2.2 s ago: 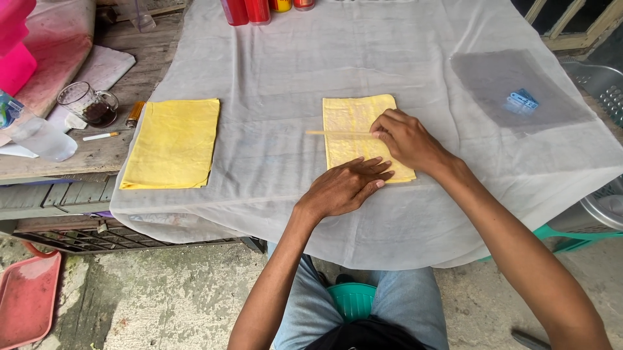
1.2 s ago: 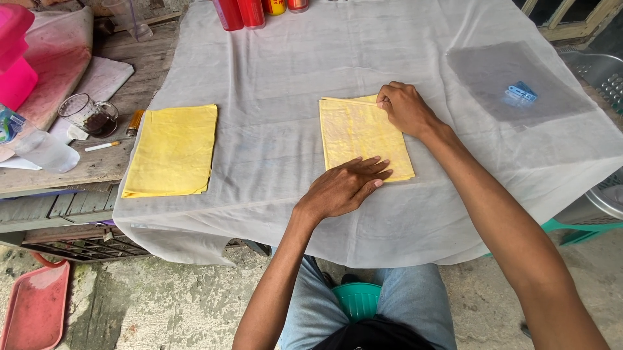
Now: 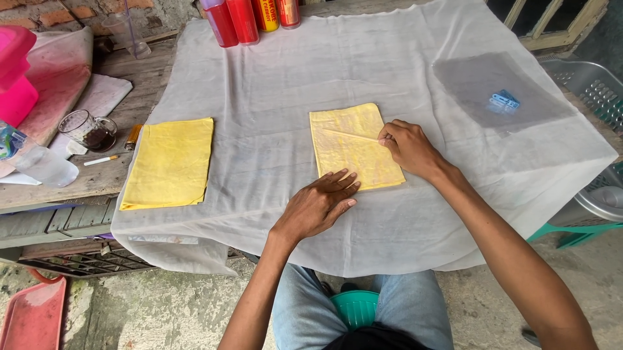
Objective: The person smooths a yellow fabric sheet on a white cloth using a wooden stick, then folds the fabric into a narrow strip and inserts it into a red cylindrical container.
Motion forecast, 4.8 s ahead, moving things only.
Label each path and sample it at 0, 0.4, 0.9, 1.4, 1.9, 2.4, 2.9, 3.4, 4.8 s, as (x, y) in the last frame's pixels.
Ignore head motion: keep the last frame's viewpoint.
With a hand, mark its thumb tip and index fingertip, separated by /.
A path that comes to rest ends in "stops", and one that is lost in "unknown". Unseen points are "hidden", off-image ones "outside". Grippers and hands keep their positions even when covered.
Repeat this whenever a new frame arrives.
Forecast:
thin wooden stick: (358, 136) (383, 116) (365, 123) (356, 134) (346, 147) (337, 144) (363, 181) (343, 156) (367, 100)
left hand: (357, 199)/(365, 186) (355, 199)/(363, 192) (326, 121)/(338, 114) (325, 117)/(335, 113) (307, 124)/(334, 118) (318, 130)/(332, 121) (320, 131)/(331, 121) (320, 131)/(331, 121) (341, 159)/(317, 110)
right hand: (384, 142)/(384, 144) (408, 122)/(405, 124) (390, 128)/(389, 129) (378, 144)/(376, 139) (372, 143)/(370, 146) (360, 141)/(363, 144) (391, 176)/(390, 183) (372, 153)/(372, 158) (391, 118)/(388, 115)

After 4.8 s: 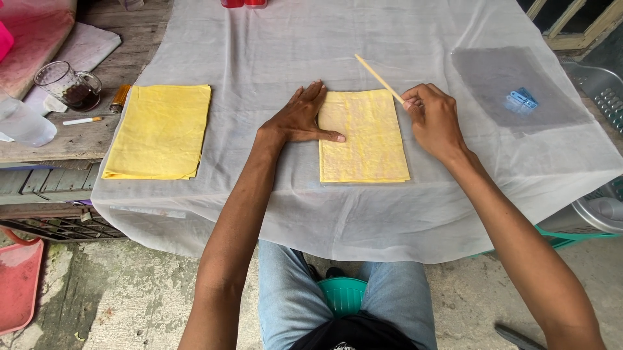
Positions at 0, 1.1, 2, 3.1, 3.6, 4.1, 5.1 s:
thin wooden stick: (383, 83) (364, 117) (392, 79) (359, 89) (330, 135) (359, 96) (338, 126)
left hand: (348, 145)/(326, 89) (348, 133)/(306, 81) (344, 159)/(353, 150) (345, 170)/(351, 155) stops
right hand: (406, 105)/(403, 102) (391, 121)/(388, 123) (417, 97)/(412, 97) (383, 94)/(384, 98) (355, 133)/(360, 138) (383, 101)/(384, 104) (363, 126)/(363, 130)

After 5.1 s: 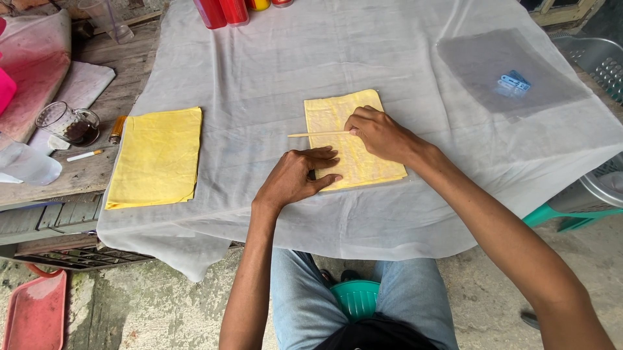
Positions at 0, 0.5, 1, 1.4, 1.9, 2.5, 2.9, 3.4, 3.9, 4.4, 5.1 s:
thin wooden stick: (327, 133) (351, 102) (351, 151) (374, 125) (362, 122) (382, 102) (429, 73) (429, 88) (430, 95) stops
yellow fabric sheet in clear plastic: (353, 140) (353, 140) (353, 140) (353, 140) (353, 140) (353, 140) (353, 140) (347, 118) stops
left hand: (336, 178)/(339, 163) (336, 178)/(340, 162) (335, 178)/(340, 163) (336, 179)/(340, 163) (336, 179)/(341, 163) (335, 180)/(341, 164) (335, 175)/(341, 158) (332, 153)/(334, 137) (298, 156)/(282, 139) (288, 165)/(274, 149) (306, 148)/(291, 131)
right hand: (352, 130)/(353, 134) (376, 107)/(376, 109) (379, 158)/(375, 162) (406, 134)/(402, 137) (391, 129)/(386, 132) (406, 110)/(403, 113) (444, 86)/(441, 85) (437, 102)/(437, 99) (564, 134)/(559, 128) (603, 184)/(607, 186) outside

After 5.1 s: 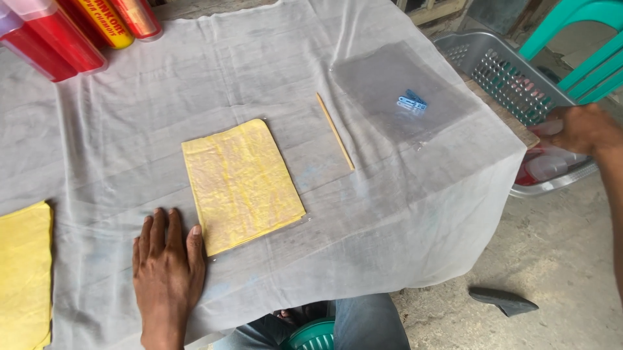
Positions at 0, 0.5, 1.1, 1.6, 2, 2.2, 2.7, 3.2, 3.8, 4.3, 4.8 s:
translucent cylindrical container with red label: (547, 167) (469, 66) (62, 304) (101, 251) (30, 147) (89, 108) (123, 107) (126, 105) (97, 116) stops
translucent plastic lid: hidden (520, 55) outside outside (199, 72) (241, 94) (246, 98) (233, 104) stops
left hand: (197, 232)/(176, 210) (212, 215)/(167, 183) (190, 259)/(155, 204) (177, 235)/(146, 194) (77, 153)/(52, 113) (134, 118)/(97, 102) (175, 124)/(128, 108) (182, 132)/(129, 114) (201, 247)/(178, 199) (215, 273)/(217, 243) (217, 271)/(219, 248)
right hand: (539, 139)/(552, 117) (464, 91)/(474, 21) (107, 233)/(88, 182) (174, 60)/(129, 64) (246, 36)/(249, 47) (270, 82)/(273, 78) (268, 89)/(277, 92) (257, 63)/(274, 49) (278, 235)/(264, 212) (283, 237)/(269, 219) (262, 126)/(253, 103)

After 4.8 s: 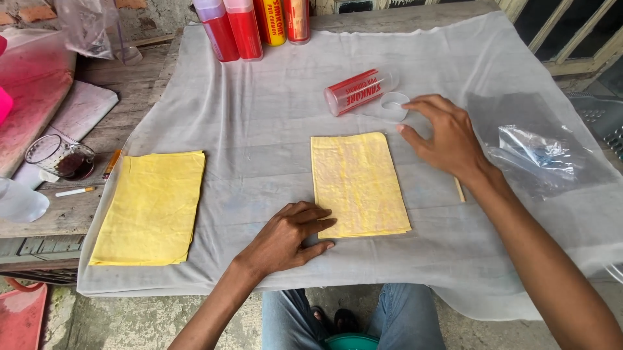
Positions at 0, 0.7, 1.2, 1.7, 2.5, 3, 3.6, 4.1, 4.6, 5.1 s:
translucent cylindrical container with red label: (360, 91) (352, 97) (338, 98) (304, 98) (300, 95) (302, 93) (295, 90) stops
left hand: (329, 244)/(334, 226) (332, 246)/(335, 223) (331, 246)/(334, 223) (331, 245)/(333, 223) (330, 245)/(333, 224) (330, 245)/(333, 224) (329, 247)/(333, 220) (326, 244)/(325, 230) (324, 241)/(323, 241) (324, 225)/(318, 234)
right hand: (400, 132)/(399, 111) (374, 101)/(375, 61) (369, 84)/(359, 69) (303, 79)/(286, 60) (294, 93)/(281, 48) (294, 102)/(307, 28) (288, 103)/(308, 32) (313, 126)/(364, 40) (385, 239)/(375, 223) (386, 238)/(381, 228)

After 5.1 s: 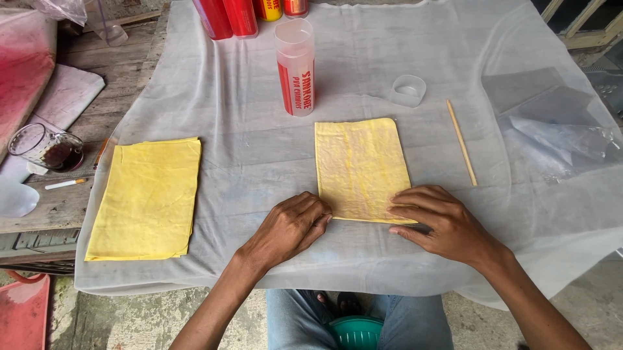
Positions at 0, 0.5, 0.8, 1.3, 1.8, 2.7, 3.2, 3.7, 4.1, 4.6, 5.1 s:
left hand: (330, 215)/(324, 224) (337, 230)/(335, 224) (333, 215)/(336, 218) (322, 208)/(327, 196) (356, 235)/(359, 207) (332, 219)/(341, 193) (348, 232)/(362, 222) (343, 232)/(353, 216) (341, 216)/(345, 217) (330, 193)/(339, 182) (333, 195)/(352, 178)
right hand: (395, 226)/(391, 216) (401, 215)/(399, 220) (410, 210)/(400, 209) (408, 207)/(400, 192) (411, 204)/(402, 187) (410, 203)/(408, 181) (413, 218)/(394, 218) (408, 225)/(397, 212) (405, 215)/(396, 208) (400, 186)/(393, 184) (396, 187)/(395, 162)

